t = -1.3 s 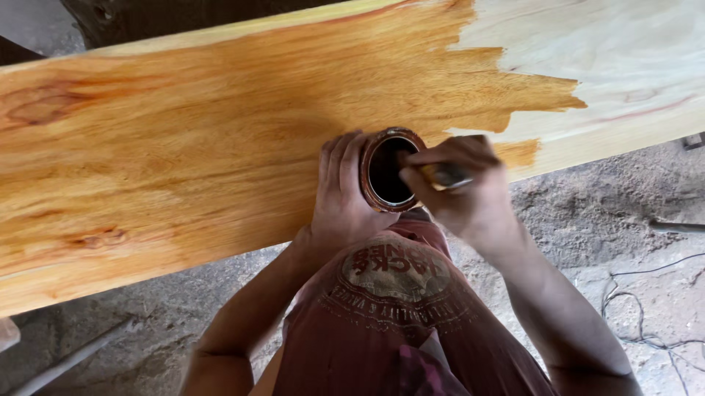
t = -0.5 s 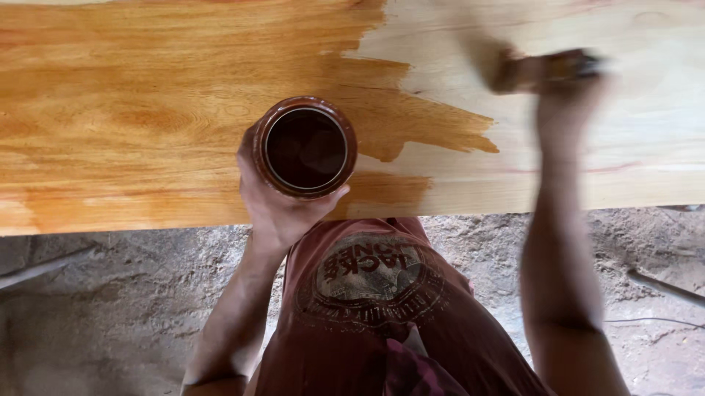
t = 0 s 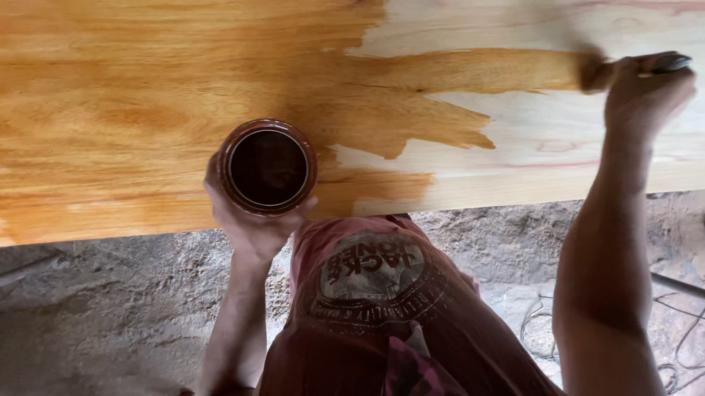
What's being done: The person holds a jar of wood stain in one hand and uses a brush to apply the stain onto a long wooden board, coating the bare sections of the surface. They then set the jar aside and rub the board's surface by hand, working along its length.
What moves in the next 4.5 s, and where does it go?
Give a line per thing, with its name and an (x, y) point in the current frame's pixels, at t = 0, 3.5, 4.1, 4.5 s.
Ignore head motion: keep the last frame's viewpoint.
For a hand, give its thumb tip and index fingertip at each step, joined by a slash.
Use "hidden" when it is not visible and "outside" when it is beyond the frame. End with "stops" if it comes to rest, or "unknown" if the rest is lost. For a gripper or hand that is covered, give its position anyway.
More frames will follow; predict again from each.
open brown jar of wood stain: (268, 168) (250, 183) (218, 194) (146, 195)
paintbrush with yellow handle: (628, 69) (594, 11) (557, 59) (508, 109)
left hand: (313, 196)/(225, 149) (289, 215)/(208, 158) (268, 221)/(163, 181) (204, 219)/(90, 193)
right hand: (637, 55)/(625, 65) outside/(582, 4) (540, 41)/(554, 50) (508, 97)/(504, 105)

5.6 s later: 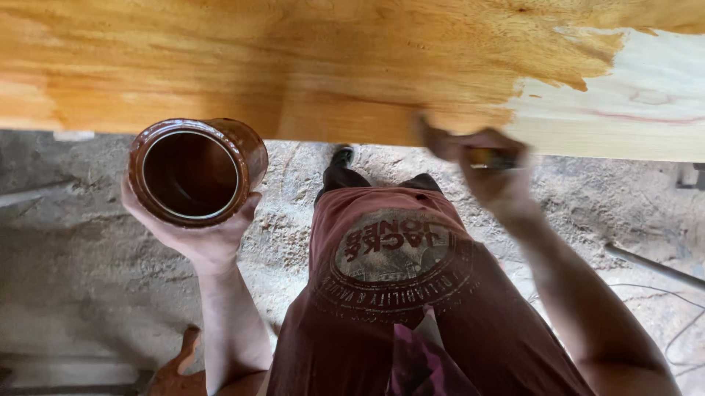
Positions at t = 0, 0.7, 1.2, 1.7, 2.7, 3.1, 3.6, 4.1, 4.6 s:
open brown jar of wood stain: (197, 171) (326, 250) (352, 218) (317, 219) (412, 191) (471, 206) (557, 169) (468, 127) (385, 118)
paintbrush with yellow handle: (466, 151) (664, 191) (588, 193) (557, 196) (564, 269) (490, 227) (654, 203) outside outside
left hand: (258, 195)/(133, 167) (369, 263)/(288, 240) (385, 245)/(314, 202) (354, 240)/(286, 206) (419, 223)/(390, 158) (470, 230)/(468, 170) (551, 206)/(560, 132) (494, 168)/(446, 105) (424, 145)/(353, 98)
right hand: (455, 145)/(450, 146) (662, 196)/(662, 193) (584, 192)/(585, 192) (553, 187)/(556, 189) (572, 262)/(595, 269) (484, 221)/(495, 217) (694, 204)/(661, 198) outside outside/(696, 155)

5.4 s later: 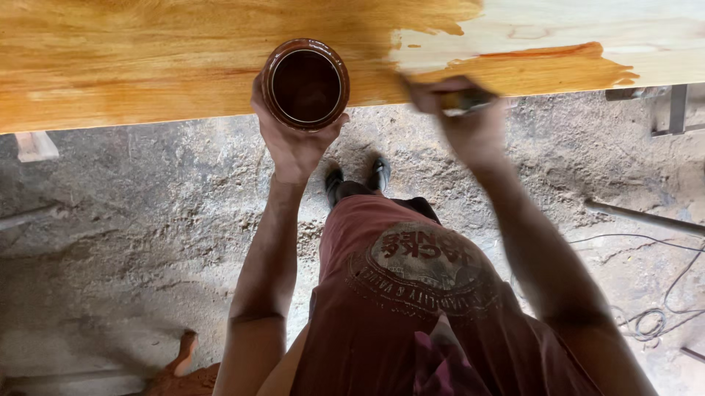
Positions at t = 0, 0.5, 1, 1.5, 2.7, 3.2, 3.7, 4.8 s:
open brown jar of wood stain: (305, 86) (299, 96) (243, 167) (276, 162) (310, 172) (390, 171) (473, 173) (537, 135)
paintbrush with yellow handle: (443, 99) (554, 68) (539, 53) (287, 56) (388, 29) (474, 57) (601, 89) outside
left hand: (346, 116)/(265, 70) (339, 123)/(256, 84) (294, 187)/(202, 166) (321, 182)/(238, 150) (345, 193)/(278, 151) (420, 184)/(371, 152) (500, 196)/(451, 154) (551, 174)/(515, 110)
right hand: (433, 95)/(437, 93) (565, 60)/(549, 66) (549, 42)/(541, 40) (288, 65)/(294, 64) (408, 19)/(397, 23) (477, 51)/(477, 50) (612, 87)/(598, 83) outside

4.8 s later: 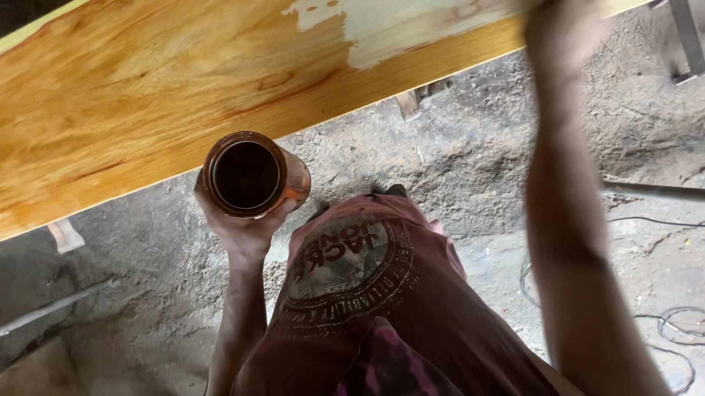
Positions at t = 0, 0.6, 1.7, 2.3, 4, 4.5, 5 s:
open brown jar of wood stain: (252, 175) (253, 161) (272, 54) (213, 122) (176, 149) (165, 171) (151, 177)
paintbrush with yellow handle: (542, 9) (533, 3) outside outside hidden hidden outside
left hand: (295, 201)/(212, 163) (297, 183)/(215, 148) (309, 82)/(231, 35) (262, 136)/(170, 110) (227, 159)/(136, 145) (203, 183)/(133, 170) (198, 190)/(116, 186)
right hand: outside (543, 12)/(534, 11) outside outside unknown

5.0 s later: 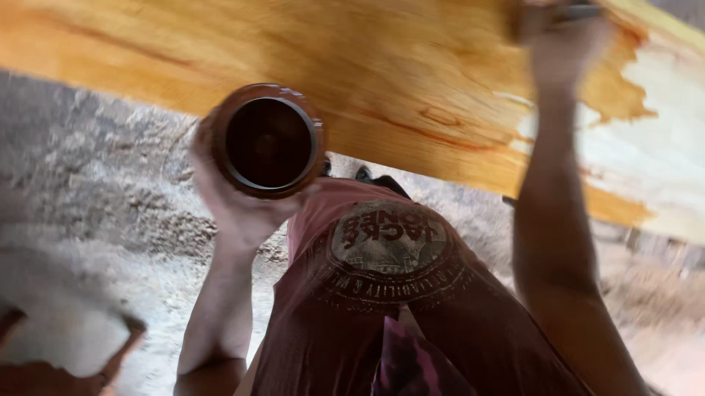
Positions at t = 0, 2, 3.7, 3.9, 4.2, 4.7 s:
open brown jar of wood stain: (269, 142) (402, 116) (545, 151) (548, 151) (535, 149) (554, 146)
paintbrush with yellow handle: (551, 15) (687, 129) outside (558, 33) (700, 118) outside
left hand: (316, 189)/(215, 125) (421, 168)/(382, 75) (548, 183)/(545, 120) (547, 188)/(547, 121) (538, 186)/(531, 122) (549, 190)/(554, 117)
right hand: (541, 6)/(536, 18) (672, 103)/(674, 114) (691, 51)/(686, 61) (577, 48)/(578, 57) (696, 98)/(694, 108) (694, 162)/(679, 166)

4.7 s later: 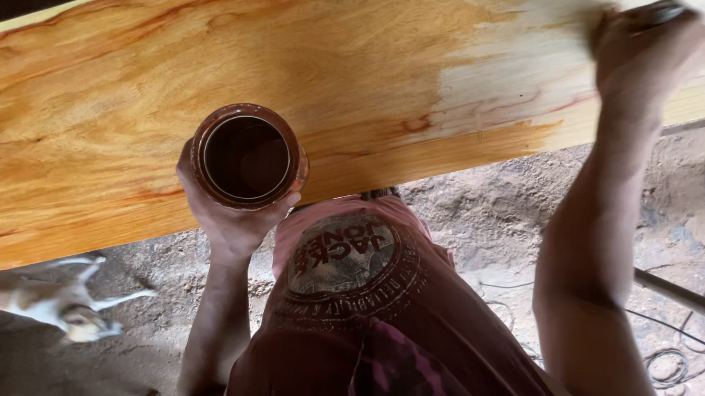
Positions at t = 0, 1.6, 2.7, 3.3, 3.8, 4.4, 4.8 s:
open brown jar of wood stain: (248, 157) (272, 201) (415, 189) (432, 180) (424, 158) (393, 172) (391, 175)
paintbrush with yellow handle: (628, 22) (626, 129) (687, 127) (448, 181) (688, 108) (701, 88) (553, 122)
left hand: (298, 190)/(209, 140) (318, 230)/(237, 187) (444, 222)/(388, 162) (449, 198)/(419, 152) (451, 195)/(396, 134) (435, 203)/(361, 155) (432, 199)/(364, 157)
right hand: (580, 22)/(569, 35) (638, 117)/(629, 125) (698, 115)/outside (435, 179)/(452, 180) outside/(694, 104) outside/(684, 85) (576, 112)/(563, 116)

